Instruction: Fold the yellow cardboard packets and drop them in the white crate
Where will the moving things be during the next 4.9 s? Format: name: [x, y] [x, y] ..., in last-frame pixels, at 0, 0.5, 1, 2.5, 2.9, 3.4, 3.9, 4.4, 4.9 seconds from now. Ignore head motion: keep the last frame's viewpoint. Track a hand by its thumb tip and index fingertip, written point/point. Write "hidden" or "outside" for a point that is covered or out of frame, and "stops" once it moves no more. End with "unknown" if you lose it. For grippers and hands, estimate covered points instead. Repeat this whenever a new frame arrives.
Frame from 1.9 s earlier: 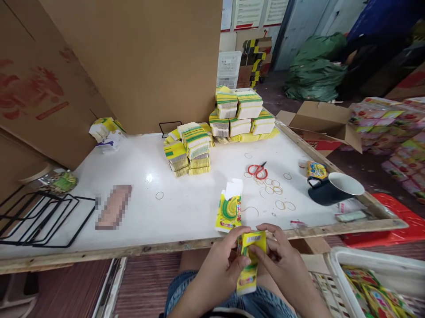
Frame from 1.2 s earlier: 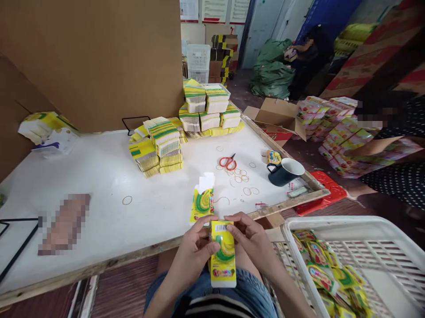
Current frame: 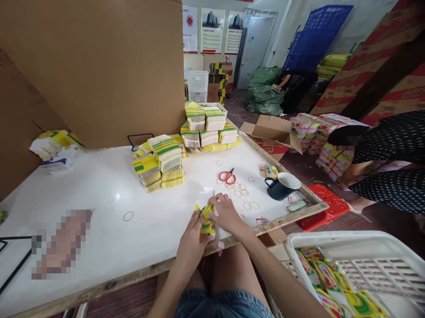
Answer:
yellow cardboard packet: [207, 216] [207, 217] [205, 217] [218, 245] [223, 264] [221, 262] [222, 261] [317, 255] hidden
left hand: [209, 235]/[207, 214] [209, 235]/[205, 213] [200, 217]/[201, 218] [212, 246]/[205, 220] [218, 263]/[207, 229] [219, 257]/[217, 235] [219, 254]/[215, 231] [208, 231]/[208, 214] [201, 234]/[202, 216]
right hand: [209, 215]/[210, 208] [209, 210]/[209, 204] [212, 209]/[209, 202] [226, 233]/[226, 216] [225, 237]/[223, 244] [226, 245]/[222, 233] [227, 244]/[223, 231] [295, 245]/[298, 246] [207, 215]/[208, 206]

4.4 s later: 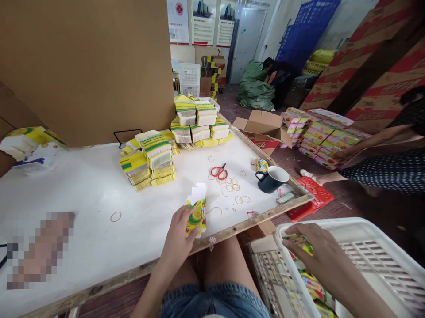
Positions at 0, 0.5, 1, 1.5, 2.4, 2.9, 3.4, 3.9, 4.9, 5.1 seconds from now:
yellow cardboard packet: [197, 213] [196, 217] [196, 216] [193, 224] [197, 233] [202, 230] [206, 247] [214, 259] [219, 258] [234, 254]
left hand: [197, 228]/[198, 211] [191, 231]/[192, 213] [192, 229]/[190, 209] [195, 220]/[194, 223] [197, 226]/[203, 223] [201, 230]/[185, 213] [199, 242]/[192, 225] [206, 252]/[198, 216] [214, 247]/[214, 225] [219, 235]/[220, 223]
right hand: [281, 237]/[284, 237] [197, 212]/[198, 202] [202, 209]/[202, 202] [203, 216]/[200, 215] [208, 220]/[207, 208] [209, 223]/[208, 218] [211, 236]/[207, 214] [216, 227]/[211, 217] [217, 228]/[213, 227] [238, 230]/[235, 232]

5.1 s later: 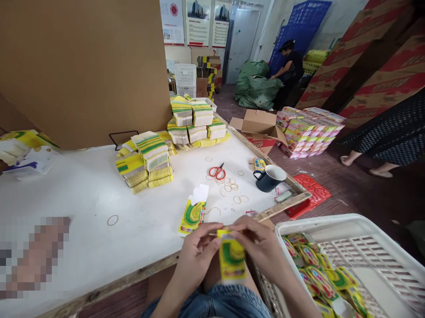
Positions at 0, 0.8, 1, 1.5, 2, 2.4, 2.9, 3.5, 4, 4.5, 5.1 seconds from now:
yellow cardboard packet: [194, 214] [195, 212] [193, 210] [202, 245] [205, 229] [209, 242] [214, 253] [210, 244] [213, 245] [221, 251] hidden
left hand: [218, 236]/[219, 224] [188, 225]/[190, 212] [189, 220]/[189, 213] [196, 225]/[204, 228] [201, 226]/[188, 213] [202, 237]/[195, 210] [207, 245]/[195, 212] [207, 240]/[204, 220] [209, 239]/[205, 217] [216, 243]/[210, 216] [189, 218]/[188, 210]
right hand: [237, 230]/[234, 232] [199, 219]/[192, 207] [199, 219]/[195, 202] [200, 220]/[203, 218] [212, 218]/[212, 225] [214, 225]/[212, 208] [216, 222]/[214, 209] [215, 230]/[209, 217] [214, 235]/[214, 218] [220, 224]/[218, 222] [262, 223]/[260, 221]

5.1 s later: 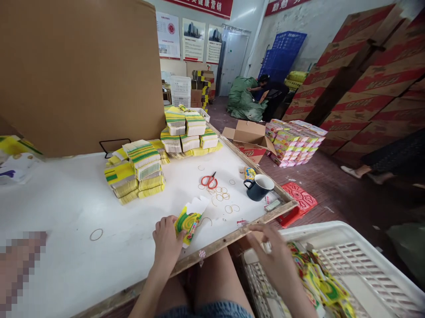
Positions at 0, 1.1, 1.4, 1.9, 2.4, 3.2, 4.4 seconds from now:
yellow cardboard packet: [189, 223] [184, 247] [194, 243] [198, 274] [196, 262] [197, 266] [301, 251]
yellow cardboard packet: hidden hidden [176, 226] [176, 226] [176, 226] [176, 226] [185, 227]
left hand: [180, 230]/[180, 222] [182, 232]/[187, 229] [190, 240]/[177, 223] [191, 266]/[187, 247] [191, 254]/[193, 232] [193, 256]/[193, 229] [184, 229]/[181, 234]
right hand: [252, 235]/[250, 232] [195, 234]/[195, 227] [204, 230]/[203, 227] [202, 243]/[201, 251] [202, 249]/[198, 234] [202, 250]/[200, 233] [195, 233]/[188, 219]

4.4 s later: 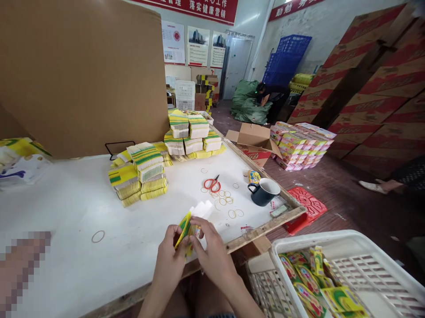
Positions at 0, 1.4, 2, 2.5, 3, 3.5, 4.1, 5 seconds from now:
yellow cardboard packet: [186, 231] [194, 273] [190, 279] [193, 279] [200, 274] [299, 265] hidden hidden
yellow cardboard packet: hidden [179, 235] [179, 235] [179, 235] [179, 235] [190, 230] [188, 230] [189, 261]
left hand: [186, 233]/[183, 239] [193, 274]/[193, 243] [193, 272]/[195, 247] [195, 277]/[196, 247] [202, 276]/[201, 248] [188, 239]/[178, 222] [181, 243]/[178, 233] [189, 246]/[197, 244]
right hand: [197, 238]/[190, 223] [208, 256]/[207, 237] [220, 245]/[209, 242] [205, 266]/[201, 246] [216, 258]/[208, 249] [290, 258]/[287, 247] [192, 237]/[188, 224] [203, 241]/[208, 225]

